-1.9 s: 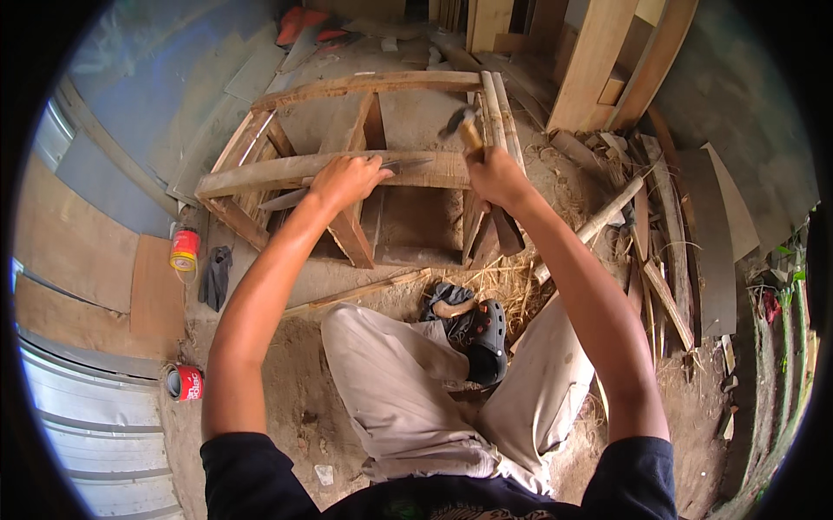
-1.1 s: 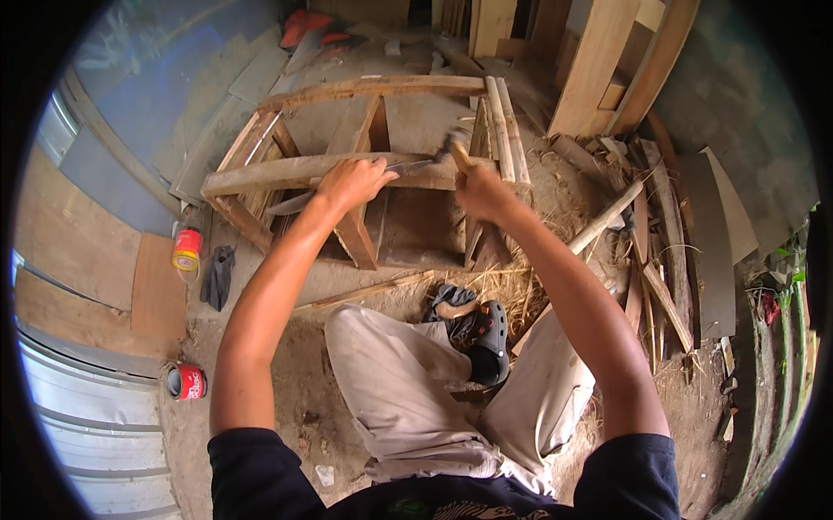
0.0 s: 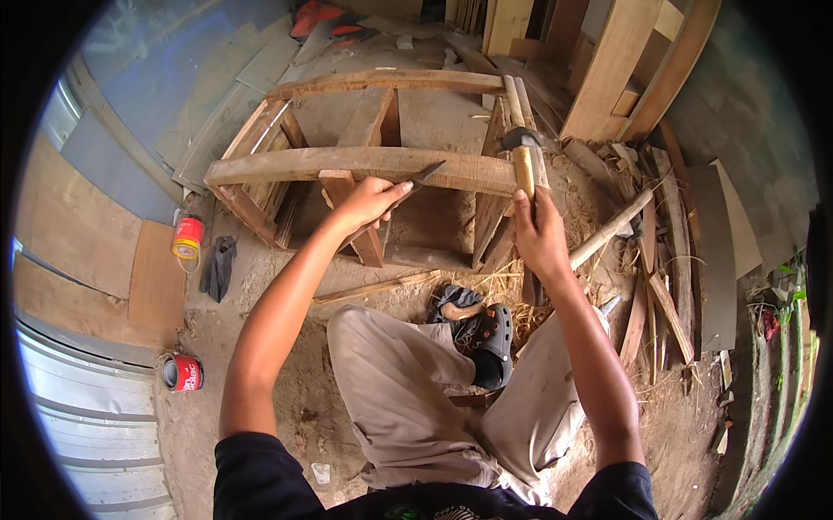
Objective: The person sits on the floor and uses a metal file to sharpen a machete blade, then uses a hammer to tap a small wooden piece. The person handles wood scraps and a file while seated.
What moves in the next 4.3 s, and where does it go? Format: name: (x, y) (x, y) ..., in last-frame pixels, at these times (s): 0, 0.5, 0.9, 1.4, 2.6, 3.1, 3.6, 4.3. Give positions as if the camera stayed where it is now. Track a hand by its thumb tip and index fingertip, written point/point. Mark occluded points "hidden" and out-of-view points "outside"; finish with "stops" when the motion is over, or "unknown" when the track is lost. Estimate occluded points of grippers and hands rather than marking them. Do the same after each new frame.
wooden-handled claw hammer: (523, 169) (474, 168) (470, 154) (501, 109) (480, 159) (516, 192) (549, 362) (564, 398)
machete blade without handle: (384, 208) (389, 237) (374, 234) (374, 235) (372, 229) (393, 241) (512, 308) (560, 328)
left hand: (411, 186)/(392, 207) (415, 194)/(414, 217) (410, 199)/(412, 206) (403, 208)/(410, 209) (395, 207)/(403, 207) (404, 217)/(407, 233) (518, 308)/(510, 323) (550, 334)/(544, 336)
right hand: (518, 191)/(520, 207) (477, 179)/(487, 198) (474, 161)/(486, 178) (484, 152)/(493, 163) (468, 146)/(484, 162) (507, 214)/(504, 235) (539, 369)/(540, 374) (585, 328)/(583, 314)

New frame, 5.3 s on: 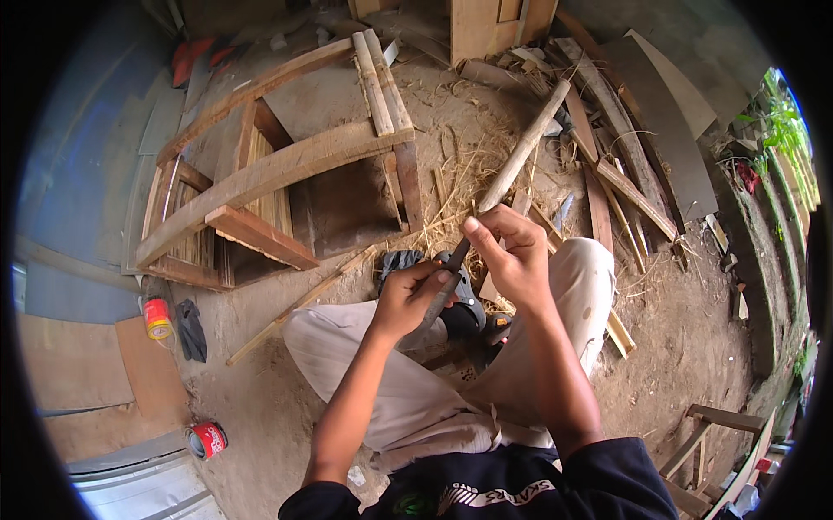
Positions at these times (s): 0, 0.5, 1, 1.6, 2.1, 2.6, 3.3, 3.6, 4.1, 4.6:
machete blade without handle: (445, 279) (461, 259) (490, 261) (587, 155) (601, 172) (570, 205) (555, 183) stops
round bamboo pole: (528, 143) (528, 143) (528, 143) (528, 143) (528, 143) (528, 143) (537, 138) (537, 134) (546, 127) (545, 123)
left hand: (448, 274)/(453, 285) (458, 222)/(462, 233) (486, 232)/(480, 241) (441, 238)/(444, 246) (437, 240)/(439, 249) (512, 185)/(507, 186) (528, 152)/(523, 134) (530, 147)/(526, 125) (539, 139)/(534, 116) (540, 137)/(533, 117)
right hand: (470, 225)/(469, 234) (474, 283)/(506, 256) (492, 278)/(498, 270) (597, 122)/(584, 129) (602, 152)/(591, 153) (574, 195)/(569, 202) (556, 192)/(557, 194) (579, 173)/(592, 158) (621, 184)/(642, 178) (615, 143)/(629, 135)

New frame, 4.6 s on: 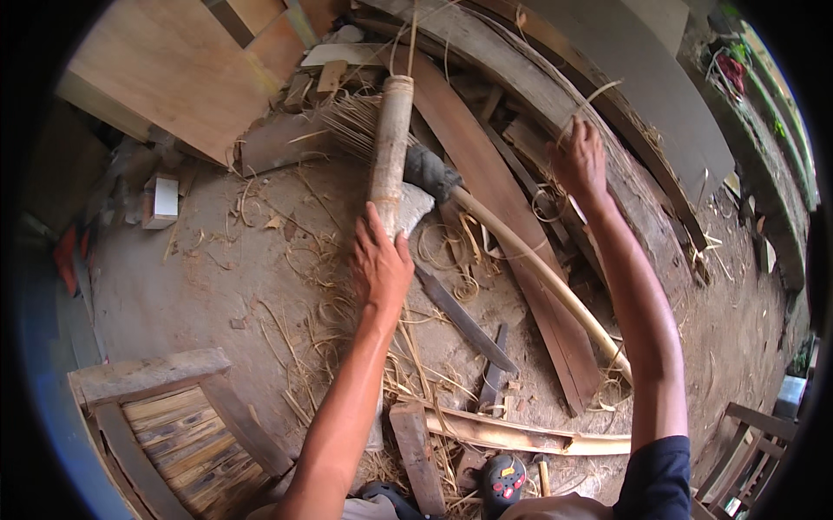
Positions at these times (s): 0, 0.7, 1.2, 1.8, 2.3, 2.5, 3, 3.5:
round bamboo pole: (383, 240) (367, 227) (322, 248) (322, 222) (322, 222) (322, 222) (322, 232) (320, 249)
thick reddish timber offcut: (614, 246) (618, 273) (618, 273) (618, 273) (618, 273) (618, 273) (618, 273) hidden
small wooden block: (298, 90) (298, 90) (298, 90) (301, 95) (296, 78) (308, 94) (295, 160) (295, 160)
left hand: (400, 233)/(367, 205) (390, 236)/(356, 210) (323, 163)/(300, 157) (301, 105)/(284, 99) (289, 91)/(293, 93) (290, 116)/(300, 118) (372, 224)/(331, 216) (347, 222)/(330, 228)
right hand: (554, 144)/(578, 114) (459, 158)/(488, 128) (460, 159)/(489, 128) (458, 162)/(486, 129) (459, 162)/(487, 131) (459, 160)/(487, 128) (461, 154)/(486, 125) (484, 159)/(493, 141)

